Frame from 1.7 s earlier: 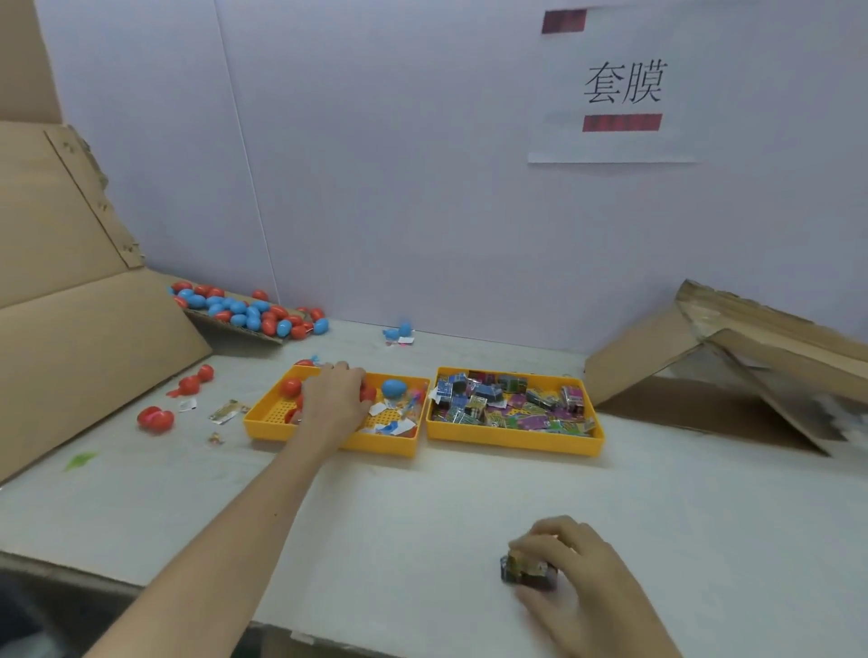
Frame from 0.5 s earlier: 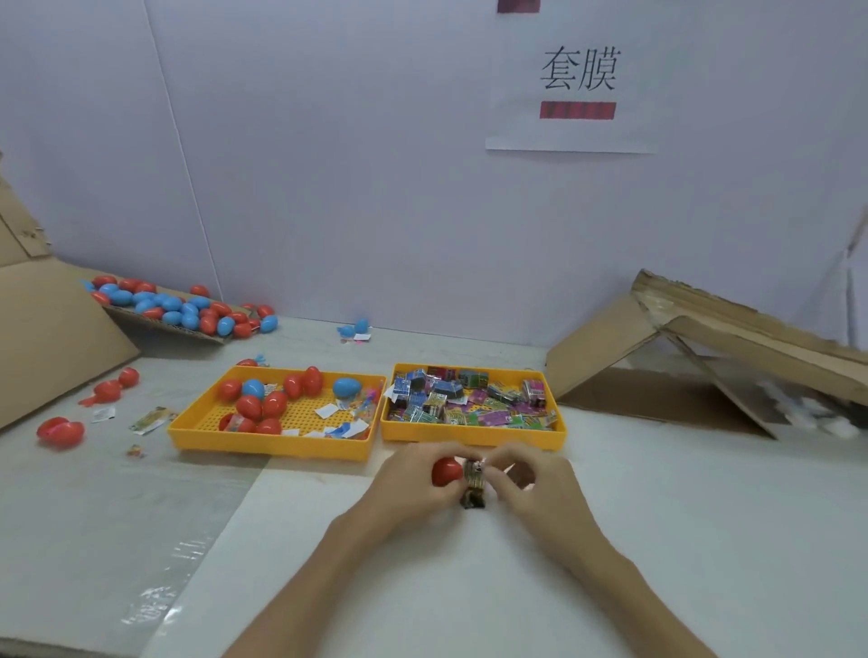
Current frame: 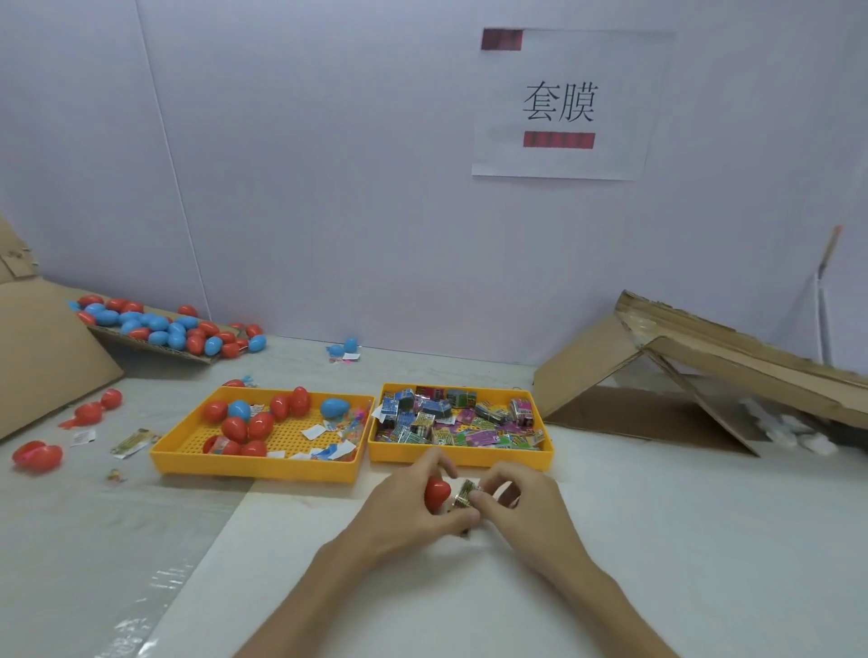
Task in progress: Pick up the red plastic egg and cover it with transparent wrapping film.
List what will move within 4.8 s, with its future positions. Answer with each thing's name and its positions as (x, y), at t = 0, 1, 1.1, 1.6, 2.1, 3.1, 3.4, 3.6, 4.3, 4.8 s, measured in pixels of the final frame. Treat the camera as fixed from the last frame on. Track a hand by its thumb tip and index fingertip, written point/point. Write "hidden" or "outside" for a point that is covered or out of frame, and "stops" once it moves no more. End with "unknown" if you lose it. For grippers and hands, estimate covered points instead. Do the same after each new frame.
red plastic egg: (437, 493) (440, 497) (440, 497) (438, 488) (441, 476) (428, 468) (427, 468) (431, 472) stops
yellow printed film sleeve: hidden (474, 499) (476, 499) (524, 456) (482, 476) (477, 465) (474, 467) (477, 467) (482, 477) (480, 477)
left hand: (479, 513)/(455, 478) (471, 518)/(457, 504) (470, 518)/(456, 503) (478, 505)/(459, 473) (484, 483)/(476, 473) (463, 468)/(466, 468) (464, 469)/(466, 464) (470, 472)/(470, 472) (474, 475)/(478, 488) (473, 469)/(474, 488)
right hand: (469, 494)/(479, 501) (484, 488)/(485, 499) (486, 488)/(487, 497) (537, 452)/(537, 461) (484, 481)/(483, 469) (490, 455)/(485, 474) (473, 480)/(480, 484) (480, 472)/(482, 481) (480, 483)/(476, 460) (496, 458)/(468, 453)

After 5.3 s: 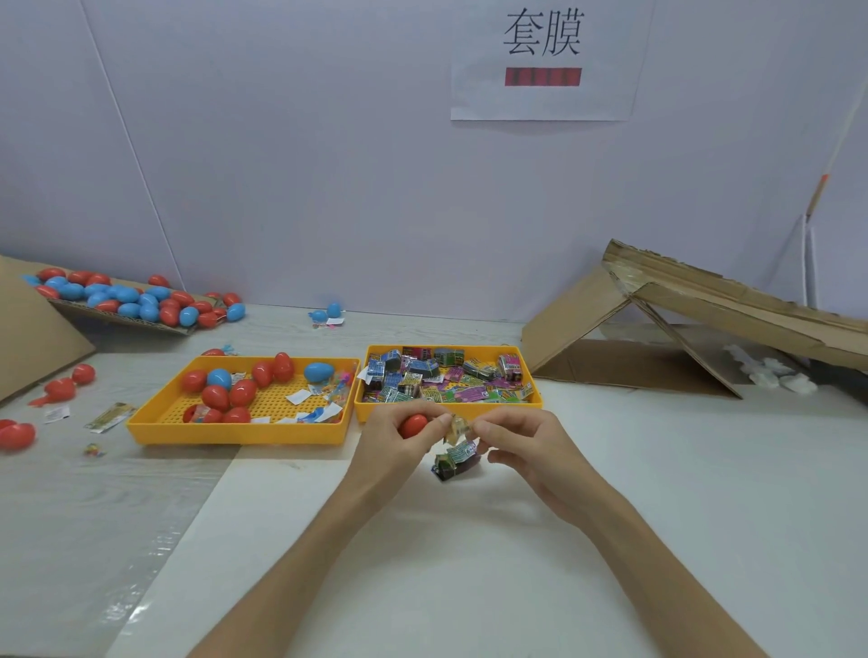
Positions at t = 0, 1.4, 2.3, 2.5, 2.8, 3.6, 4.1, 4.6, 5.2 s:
red plastic egg: (414, 426) (424, 448) (442, 405) (445, 410) (443, 412) (441, 410) (444, 420) (451, 428) (447, 433)
yellow printed film sleeve: (457, 430) (468, 445) (472, 397) (469, 404) (467, 406) (466, 406) (463, 412) (470, 421) (461, 429)
left hand: (448, 416)/(456, 425) (459, 427)/(452, 442) (437, 392)/(440, 403) (438, 392)/(449, 404) (437, 394)/(456, 400) (435, 390)/(455, 397) (443, 396)/(454, 407) (452, 406)/(450, 426) (453, 408)/(452, 420)
right hand: (475, 428)/(467, 432) (470, 421)/(451, 441) (493, 406)/(475, 390) (488, 409)/(472, 397) (488, 411)/(471, 403) (485, 415)/(469, 403) (483, 419)/(467, 405) (476, 423)/(484, 402) (468, 434)/(464, 426)

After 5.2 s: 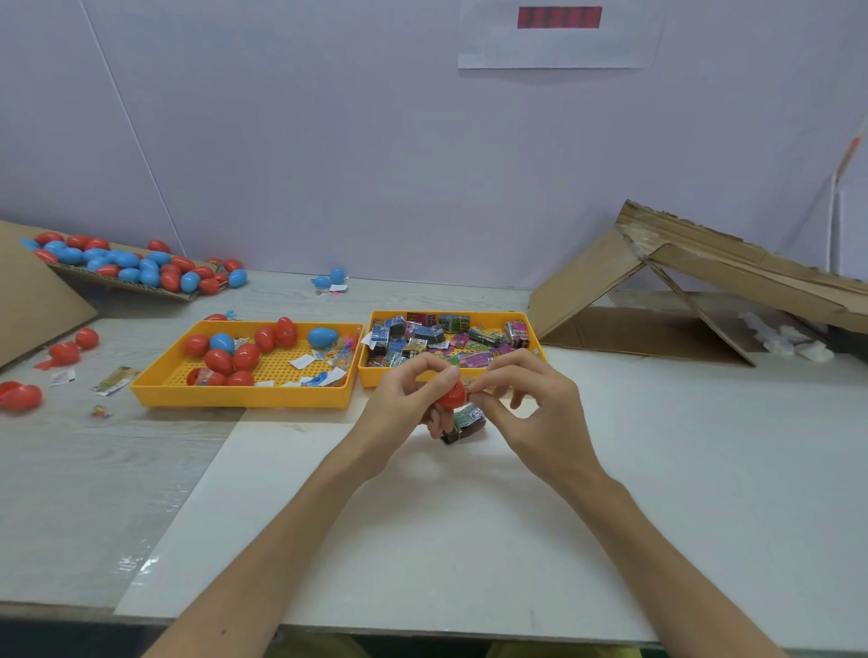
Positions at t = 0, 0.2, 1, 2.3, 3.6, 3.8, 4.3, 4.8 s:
red plastic egg: (452, 396) (452, 399) (454, 399) (452, 397) (452, 395) (453, 395) (456, 398) (473, 390)
left hand: (459, 371)/(457, 384) (460, 372)/(460, 383) (460, 373)/(461, 384) (459, 369)/(456, 378) (456, 365)/(456, 377) (454, 366)/(454, 379) (455, 371)/(455, 389) (471, 384)/(467, 373)
right hand: (473, 397)/(470, 389) (471, 397)/(470, 393) (463, 400)/(465, 382) (467, 396)/(468, 393) (463, 402)/(459, 373) (460, 407)/(463, 363) stops

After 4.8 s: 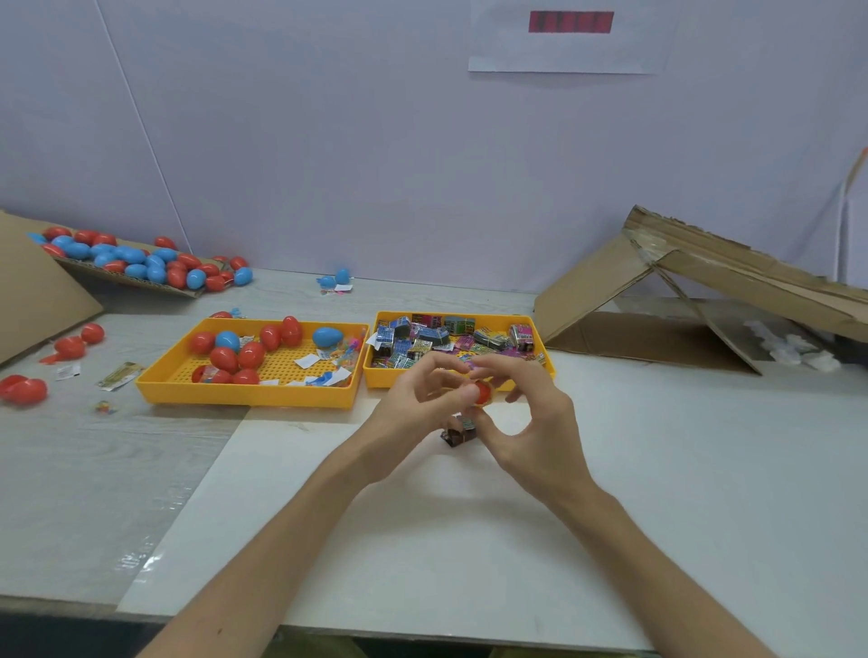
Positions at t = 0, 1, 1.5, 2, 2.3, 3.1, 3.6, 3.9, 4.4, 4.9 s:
red plastic egg: (479, 393) (471, 384) (469, 383) (472, 386) (471, 389) (477, 407) (474, 414) (476, 413) (479, 422) (479, 403)
yellow printed film sleeve: (472, 393) (467, 386) (465, 384) (468, 387) (468, 390) (477, 405) (474, 410) (477, 405) (481, 415) (480, 400)
left hand: (477, 387)/(473, 376) (462, 394)/(476, 357) (468, 394)/(477, 357) (474, 394)/(486, 364) (476, 394)/(482, 362) (473, 419)/(482, 376) (477, 426)/(481, 377) (479, 427)/(480, 377) (486, 435)/(482, 379) (474, 420)/(479, 375)
right hand: (467, 409)/(473, 359) (490, 379)/(482, 368) (482, 388)/(482, 367) (476, 403)/(485, 378) (482, 385)/(482, 373) (487, 385)/(483, 379) (478, 392)/(478, 383) (488, 385)/(479, 391) (483, 397)/(485, 400) (486, 391)/(481, 384)

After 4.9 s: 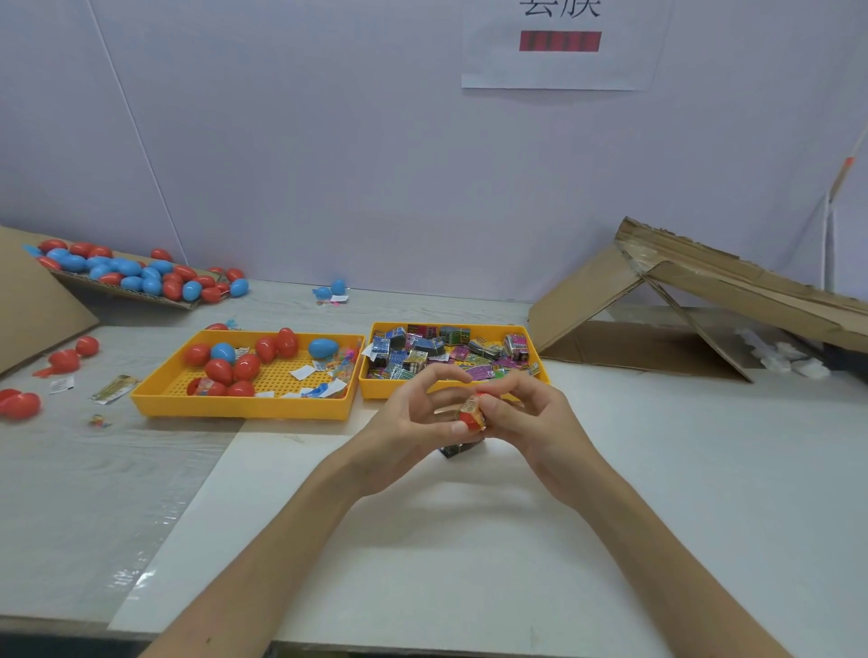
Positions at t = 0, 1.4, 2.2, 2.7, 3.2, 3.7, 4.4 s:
red plastic egg: (473, 414) (470, 404) (470, 401) (463, 396) (465, 399) (461, 406) (472, 429)
yellow printed film sleeve: (475, 411) (471, 402) (470, 401) (464, 394) (466, 396) (464, 403) (473, 427)
left hand: (469, 431)/(473, 386) (466, 415)/(474, 384) (470, 401)/(485, 380) (461, 405)/(470, 371) (466, 410)/(468, 374) (470, 421)/(474, 385) (476, 436)/(487, 410)
right hand: (480, 402)/(476, 395) (482, 387)/(469, 384) (488, 390)/(469, 385) (479, 401)/(480, 386) (478, 400)/(478, 380) (477, 409)/(480, 409) (497, 400)/(497, 406)

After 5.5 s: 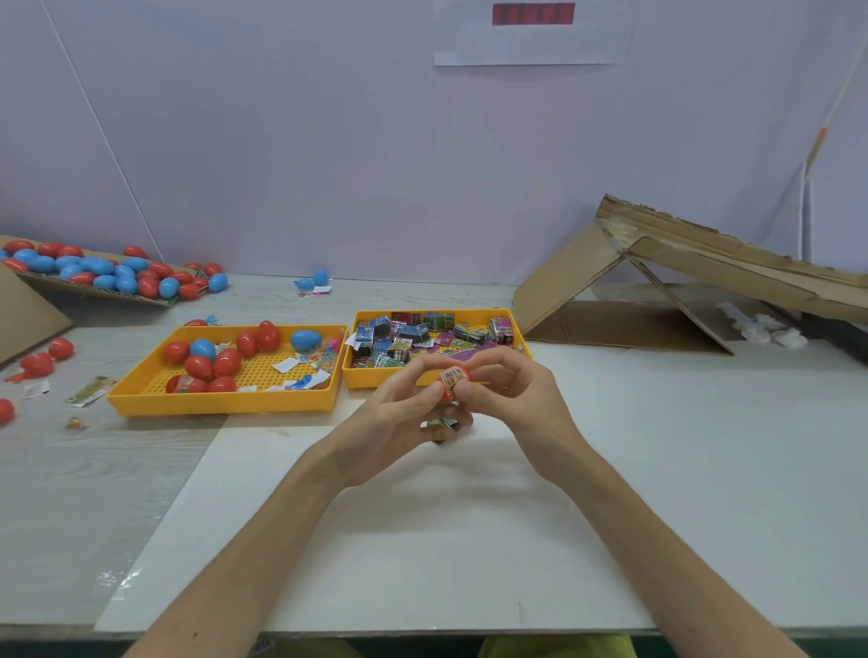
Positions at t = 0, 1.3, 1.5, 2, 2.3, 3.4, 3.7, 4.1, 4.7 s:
left hand: (446, 386)/(466, 371) (459, 400)/(454, 364) (467, 398)/(458, 370) (460, 399)/(459, 374) (455, 393)/(459, 377) (437, 368)/(468, 374) (438, 365)/(461, 384) (445, 378)/(442, 373) (436, 368)/(435, 381)
right hand: (457, 386)/(463, 371) (462, 384)/(461, 383) (464, 382)/(460, 391) (467, 388)/(463, 401) (468, 387)/(464, 401) (473, 374)/(464, 368) (451, 391)/(450, 366) (464, 373)/(455, 359) (457, 388)/(458, 357)

